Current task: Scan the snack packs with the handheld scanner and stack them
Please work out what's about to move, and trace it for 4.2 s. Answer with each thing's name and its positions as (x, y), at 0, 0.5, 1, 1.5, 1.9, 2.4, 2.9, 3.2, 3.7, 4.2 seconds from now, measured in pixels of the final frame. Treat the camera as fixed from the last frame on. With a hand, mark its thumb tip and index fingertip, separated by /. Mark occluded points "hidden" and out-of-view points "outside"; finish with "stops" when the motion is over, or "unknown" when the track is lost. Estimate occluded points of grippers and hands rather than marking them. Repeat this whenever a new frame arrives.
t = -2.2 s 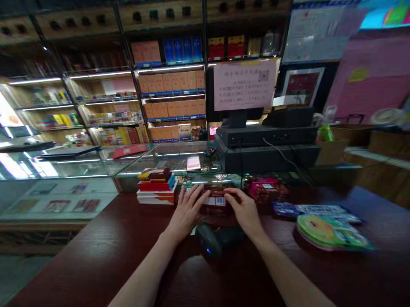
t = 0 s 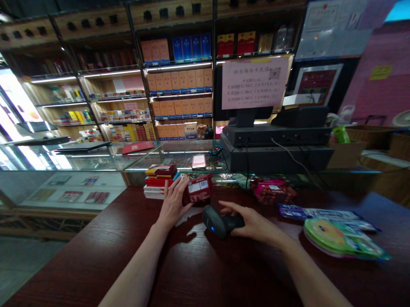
black handheld barcode scanner: (221, 223) (226, 207) (227, 207) (225, 213) (217, 227) (217, 232) stops
teal and brown snack pack: (198, 189) (197, 188) (195, 187) (195, 187) (196, 187) (197, 188) (208, 192) (214, 196) stops
left hand: (191, 200)/(188, 180) (190, 199)/(187, 180) (189, 198)/(186, 179) (188, 198)/(186, 179) (190, 198)/(187, 180) (191, 198)/(188, 180) (199, 202)/(197, 185) (203, 206)/(203, 189) (202, 203)/(200, 186) (201, 204)/(200, 184)
right hand: (232, 234)/(218, 203) (234, 220)/(227, 189) (235, 219)/(228, 190) (234, 224)/(225, 194) (229, 240)/(214, 207) (230, 249)/(213, 210) (232, 201)/(230, 187) (229, 200)/(228, 188) (228, 199)/(230, 193) (229, 198)/(231, 193)

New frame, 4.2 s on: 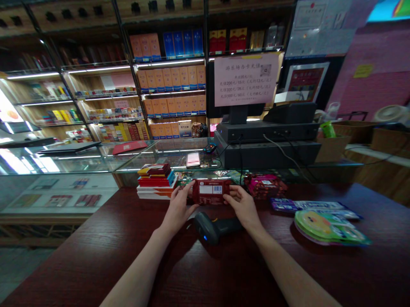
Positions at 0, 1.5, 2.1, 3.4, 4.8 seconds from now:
teal and brown snack pack: (211, 192) (190, 191) (190, 188) (190, 187) (188, 185)
left hand: (196, 202)/(194, 182) (175, 188)/(177, 189) (178, 184)/(179, 183) (186, 192)/(188, 188) (225, 189)/(229, 180)
right hand: (223, 195)/(226, 190) (208, 194)/(202, 183) (204, 188)/(198, 179) (202, 195)/(196, 184) (252, 190)/(244, 180)

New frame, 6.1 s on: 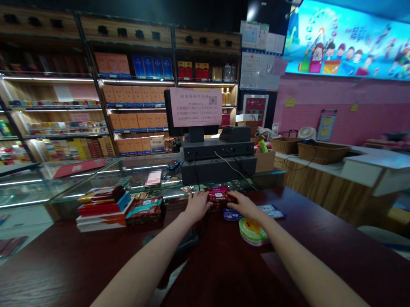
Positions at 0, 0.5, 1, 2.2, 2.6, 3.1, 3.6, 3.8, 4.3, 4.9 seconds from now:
black handheld barcode scanner: (179, 245) (179, 245) (179, 245) (179, 245) (179, 245) (179, 245) (179, 245) (179, 245) (171, 253) (172, 249)
pink and brown snack pack: (218, 195) (216, 197) (183, 197) (148, 216) (150, 216) (153, 216) (154, 217) (154, 218) (134, 210) (125, 209)
left hand: (212, 203)/(210, 194) (207, 203)/(208, 195) (172, 208)/(175, 191) (132, 224)/(137, 216) (134, 223)/(136, 213) (138, 223)/(143, 208) (144, 228)/(141, 206) (143, 228)/(141, 208) (125, 224)/(116, 203) (117, 225)/(105, 204)
right hand: (229, 204)/(225, 193) (229, 204)/(223, 193) (197, 206)/(193, 194) (160, 217)/(163, 211) (162, 214)/(163, 213) (164, 207)/(168, 213) (164, 206)/(172, 219) (166, 207)/(168, 209) (162, 255)/(159, 228) (171, 262)/(163, 247)

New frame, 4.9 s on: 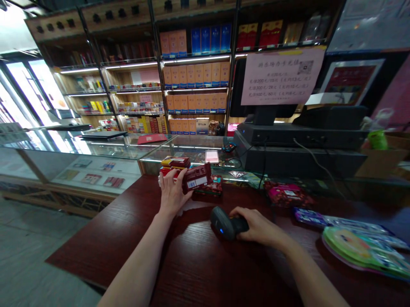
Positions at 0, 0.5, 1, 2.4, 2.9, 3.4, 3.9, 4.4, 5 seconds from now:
black handheld barcode scanner: (229, 224) (226, 212) (225, 214) (222, 232) stops
pink and brown snack pack: (196, 178) (194, 177) (195, 177) (201, 181) (217, 190) (218, 195) (217, 194) (219, 193) (213, 189)
left hand: (190, 189)/(185, 170) (189, 188)/(184, 169) (189, 188)/(183, 170) (194, 189)/(189, 171) (207, 194)/(208, 179) (207, 194)/(213, 183) (205, 190)/(205, 173) (210, 200)/(210, 178) (201, 193)/(207, 177)
right hand: (240, 237)/(230, 220) (235, 223)/(223, 206) (231, 226)/(221, 199) (234, 225)/(224, 202) (243, 190)/(241, 184) (239, 195)/(235, 190) (230, 200)/(237, 184) (231, 215)/(242, 177) (227, 205)/(223, 176)

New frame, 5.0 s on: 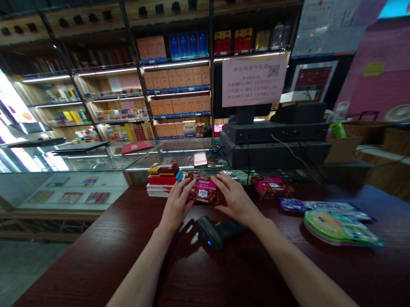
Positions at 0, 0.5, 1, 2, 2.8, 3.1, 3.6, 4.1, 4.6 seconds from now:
pink and brown snack pack: (204, 191) (198, 188) (199, 184) (198, 182) (203, 183) (194, 181) stops
left hand: (191, 197)/(195, 180) (185, 194)/(190, 175) (186, 189)/(193, 171) (187, 187)/(190, 167) (200, 183)/(204, 172) (217, 186)/(221, 181) (247, 189)/(250, 180) (274, 197)/(266, 177) (273, 197)/(264, 174)
right hand: (218, 206)/(210, 177) (209, 201)/(201, 172) (208, 198)/(203, 169) (208, 191)/(204, 172) (222, 192)/(216, 175) (241, 193)/(231, 176) (275, 191)/(267, 176) (285, 192)/(279, 175) (290, 191)/(281, 176)

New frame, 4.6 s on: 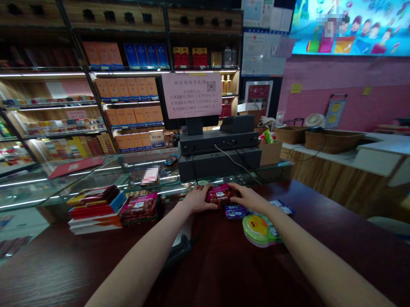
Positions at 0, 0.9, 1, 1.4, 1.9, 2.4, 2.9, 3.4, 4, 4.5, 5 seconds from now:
black handheld barcode scanner: (178, 252) (178, 252) (178, 252) (178, 252) (178, 252) (178, 252) (178, 252) (178, 252) (178, 252) (178, 252) (172, 262)
pink and brown snack pack: (220, 194) (218, 198) (216, 198) (196, 196) (157, 204) (140, 211) (138, 215) (143, 213) (142, 223) (141, 224) (127, 215)
left hand: (217, 208)/(212, 185) (212, 210)/(209, 184) (209, 210)/(208, 184) (187, 213)/(185, 184) (147, 224)/(142, 194) (128, 230)/(120, 203) (123, 231)/(120, 208) (132, 230)/(114, 204) (133, 234)/(125, 203) (132, 237)/(127, 208) (117, 229)/(105, 205)
right hand: (231, 199)/(225, 185) (234, 204)/(225, 190) (232, 203)/(223, 189) (213, 203)/(205, 192) (177, 210)/(170, 199) (159, 216)/(150, 208) (156, 220)/(147, 214) (155, 213)/(158, 208) (147, 216)/(152, 215) (151, 215)/(155, 208) (152, 276)/(147, 241)

